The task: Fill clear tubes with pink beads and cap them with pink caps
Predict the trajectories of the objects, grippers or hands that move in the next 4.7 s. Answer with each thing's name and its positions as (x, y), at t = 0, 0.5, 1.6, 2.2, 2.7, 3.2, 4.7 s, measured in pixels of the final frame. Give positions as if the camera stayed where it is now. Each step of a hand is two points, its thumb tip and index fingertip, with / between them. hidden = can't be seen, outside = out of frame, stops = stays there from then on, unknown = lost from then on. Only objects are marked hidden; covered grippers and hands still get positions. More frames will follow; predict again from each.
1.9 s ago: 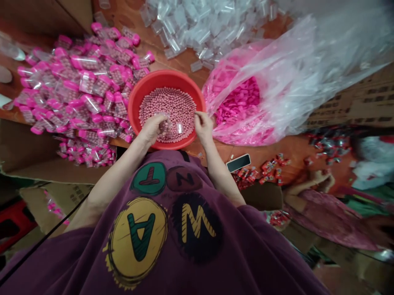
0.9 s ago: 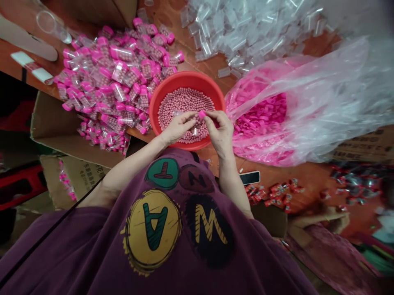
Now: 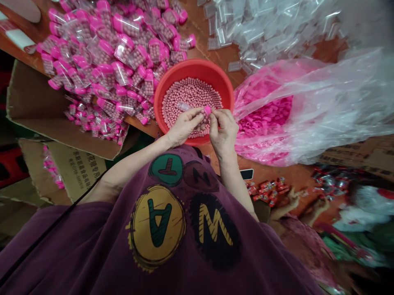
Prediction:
clear tube of pink beads: (202, 114) (197, 118) (183, 119) hidden hidden hidden hidden
pink cap: (207, 110) (203, 114) (187, 115) hidden hidden hidden hidden
clear tube of pink beads: (183, 107) (183, 107) (183, 107) (191, 109) (191, 111) (171, 108) (182, 101)
left hand: (208, 111)/(211, 108) (206, 114)/(206, 115) (187, 115)/(188, 115) (186, 115)/(190, 116) (182, 116)/(183, 118) (172, 112)/(174, 109) (181, 102)/(184, 98)
right hand: (211, 113)/(204, 112) (213, 116)/(215, 104) (179, 128)/(183, 111) (186, 111)/(191, 101) (210, 95)/(199, 106) (196, 97)/(192, 98) (181, 106)/(183, 97)

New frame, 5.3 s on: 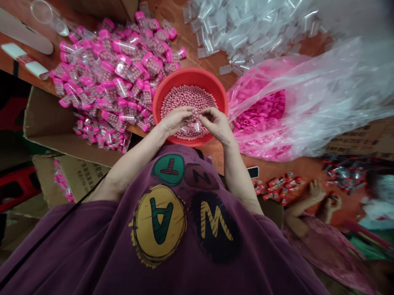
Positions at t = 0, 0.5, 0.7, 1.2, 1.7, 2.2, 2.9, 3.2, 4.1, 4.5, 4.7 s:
clear tube of pink beads: (194, 114) (196, 118) (195, 118) (192, 126) (194, 126) (194, 115) (196, 118) (197, 115) (192, 117) (196, 123) (192, 121)
pink cap: hidden hidden hidden hidden hidden hidden (203, 113) (204, 111) (197, 112) (204, 123) (199, 118)
left hand: (192, 114)/(198, 112) (195, 119)/(199, 118) (194, 115)/(198, 116) (196, 122)/(193, 125) (196, 120)/(197, 121) (189, 120)/(195, 106) (204, 115)/(200, 115) (202, 111)/(199, 113) (202, 110)/(196, 113) (203, 120)/(201, 121) (199, 116)/(197, 118)
right hand: (198, 115)/(198, 115) (197, 116)/(195, 117) (198, 113)/(196, 116) (194, 125)/(192, 122) (223, 117)/(221, 116) (238, 125)/(234, 124) (203, 111)/(200, 109) (204, 112)/(202, 108) (199, 114)/(193, 111) (210, 106)/(196, 106) (205, 108)/(198, 98)

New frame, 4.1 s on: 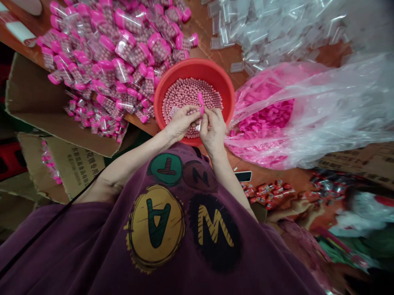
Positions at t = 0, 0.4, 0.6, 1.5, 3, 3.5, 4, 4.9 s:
clear tube of pink beads: (196, 115) (199, 122) (196, 119) (197, 116) (186, 116) hidden hidden hidden
pink cap: (202, 109) (207, 122) (202, 116) (201, 111) (188, 112) hidden hidden hidden
clear tube of pink beads: (174, 111) (174, 111) (174, 111) (174, 111) hidden (182, 113) (185, 111) (177, 110)
left hand: (207, 108)/(201, 110) (207, 119)/(205, 119) (203, 114)/(201, 116) (199, 112)/(205, 115) (190, 111)/(191, 113) unknown
right hand: (204, 112)/(198, 108) (217, 105)/(201, 102) (211, 107)/(204, 94) (192, 124)/(199, 101) (183, 120)/(188, 108) (182, 114)/(181, 107) (182, 117)/(184, 103) (199, 100)/(197, 99)

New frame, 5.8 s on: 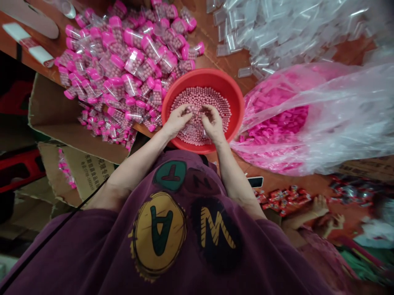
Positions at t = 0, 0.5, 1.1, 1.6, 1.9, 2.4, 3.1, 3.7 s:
clear tube of pink beads: (195, 111) (205, 124) (200, 131) (202, 131) (208, 133) (213, 127) (212, 125) (211, 130)
pink cap: hidden hidden hidden hidden (254, 141) (221, 133) (219, 121) (216, 127)
left hand: (192, 115)/(195, 106) (206, 116)/(208, 124) (199, 126)/(196, 131) (207, 118)/(207, 128) (218, 121)/(216, 127) (221, 127)/(216, 120) (213, 122)/(217, 123) (214, 125)/(216, 127)
right hand: (199, 116)/(199, 105) (206, 130)/(204, 120) (203, 135)/(203, 133) (248, 133)/(251, 132) (250, 137)/(251, 135) (218, 137)/(219, 130) (221, 124)/(218, 117) (221, 130)/(215, 123)

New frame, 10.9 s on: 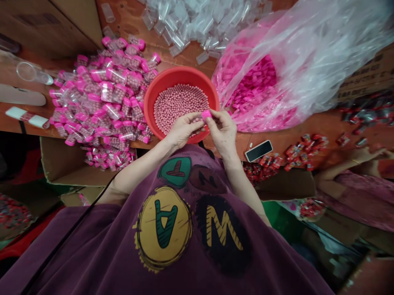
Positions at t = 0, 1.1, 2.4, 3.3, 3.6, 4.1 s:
clear tube of pink beads: (199, 120) (194, 124) (193, 128) (118, 65) hidden hidden
pink cap: (206, 116) (198, 120) (197, 122) (122, 60) hidden hidden
left hand: (210, 121)/(208, 116) (202, 123)/(201, 122) (198, 121)/(201, 123) (129, 69)/(120, 55) (180, 116)/(184, 113) (186, 122)/(189, 122)
right hand: (206, 117)/(205, 111) (190, 131)/(194, 114) (187, 135)/(194, 116) (195, 124)/(192, 119) (190, 124)/(187, 117) (192, 126)/(187, 120)

